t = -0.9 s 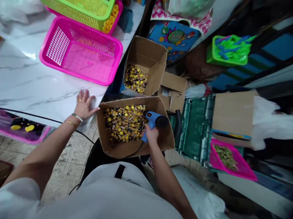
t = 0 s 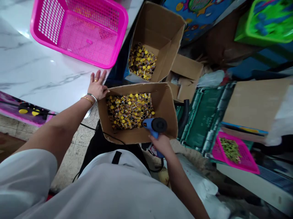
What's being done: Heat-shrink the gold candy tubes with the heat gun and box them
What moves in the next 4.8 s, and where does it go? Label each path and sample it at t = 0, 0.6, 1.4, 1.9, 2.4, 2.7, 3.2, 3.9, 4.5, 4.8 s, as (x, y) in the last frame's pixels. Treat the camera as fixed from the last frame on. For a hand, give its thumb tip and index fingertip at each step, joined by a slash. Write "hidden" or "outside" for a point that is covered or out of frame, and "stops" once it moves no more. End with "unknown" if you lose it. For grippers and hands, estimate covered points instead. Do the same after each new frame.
blue heat gun: (153, 127) (150, 122) (153, 109) (155, 108) (168, 118) (159, 120) (147, 117) (162, 121) (144, 113) (146, 116)
left hand: (109, 91)/(111, 81) (109, 92)/(107, 88) (112, 92)/(109, 85) (126, 107)/(126, 104) (151, 118)/(149, 112) (138, 123)/(138, 124) (123, 121)/(121, 120) unknown
right hand: (150, 135)/(153, 137) (150, 131)/(153, 134) (149, 117)/(151, 119) (149, 115)/(150, 117) (158, 122)/(162, 128) (153, 127)/(155, 131) (145, 125)/(147, 129) (155, 129)/(157, 132) (143, 121)/(145, 125) (145, 124)/(148, 127)

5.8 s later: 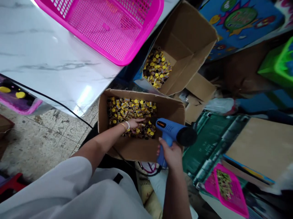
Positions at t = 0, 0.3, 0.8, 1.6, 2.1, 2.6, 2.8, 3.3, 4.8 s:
blue heat gun: (171, 132) (149, 122) (140, 112) (164, 134) (165, 132) (168, 137) (180, 145) (197, 157) (195, 137)
open cardboard box of candy tubes: (141, 125) (141, 125) (141, 125) (141, 125) (141, 125) (142, 129) (143, 129) (154, 130) (180, 140)
pile of gold candy tubes: (132, 117) (129, 117) (127, 120) (134, 117) (133, 116) (141, 121) stops
left hand: (140, 125)/(143, 119) (114, 106)/(115, 104) (115, 111)/(117, 109) (123, 111)/(122, 109) (141, 119)/(136, 113) (105, 118)/(95, 116) (107, 122)/(102, 124) (122, 136)/(118, 139) (136, 113)/(121, 119)
right hand: (158, 137)/(161, 141) (142, 130)/(145, 134) (132, 118)/(134, 121) (153, 139)/(156, 143) (152, 138)/(154, 146) (157, 143)/(159, 147) (166, 151)/(167, 153) (181, 163)/(181, 164) (180, 146)/(178, 146)

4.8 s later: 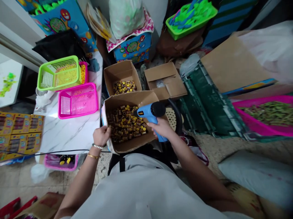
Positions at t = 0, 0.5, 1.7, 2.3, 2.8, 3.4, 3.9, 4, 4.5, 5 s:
blue heat gun: (149, 113) (139, 111) (143, 111) (132, 110) (138, 112) (135, 113) (129, 119) (128, 118) (129, 120) (135, 110)
pile of gold candy tubes: (126, 123) (126, 123) (130, 123) (127, 126) (132, 125) (128, 126) (126, 129) (128, 129) (127, 127) (129, 125)
left hand: (109, 126)/(107, 133) (97, 130)/(97, 132) (127, 110)/(125, 112) (135, 134)/(134, 129) (124, 114)/(122, 114) (137, 141)/(137, 141) (141, 143)/(140, 143) (141, 143)/(140, 143) (137, 141)/(138, 140) (133, 122)/(135, 122)
right hand: (147, 124)/(149, 125) (137, 120)/(139, 122) (140, 118)/(145, 121) (131, 118)/(134, 119) (136, 119)/(141, 121) (136, 120)/(139, 121) (131, 125)/(134, 123) (130, 124)/(132, 123) (130, 126)/(133, 126) (136, 117)/(139, 120)

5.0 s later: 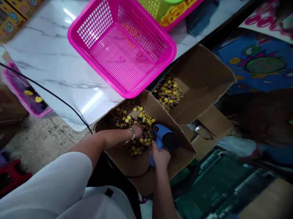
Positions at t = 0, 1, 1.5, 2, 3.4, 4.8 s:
blue heat gun: (162, 135) (157, 133) (146, 121) (132, 138) (154, 153) (153, 156)
pile of gold candy tubes: (133, 128) (132, 129) (130, 132) (130, 131) (139, 129) (140, 127)
left hand: (141, 132)/(140, 131) (136, 131)/(141, 126) (119, 140)/(114, 141) (112, 171)/(109, 167) (124, 122)/(127, 120) (138, 123)/(143, 122)
right hand: (153, 142)/(153, 151) (148, 139)/(149, 144) (140, 128)/(140, 133) (129, 148)/(132, 150) (143, 156)/(144, 160) (143, 156)/(142, 160)

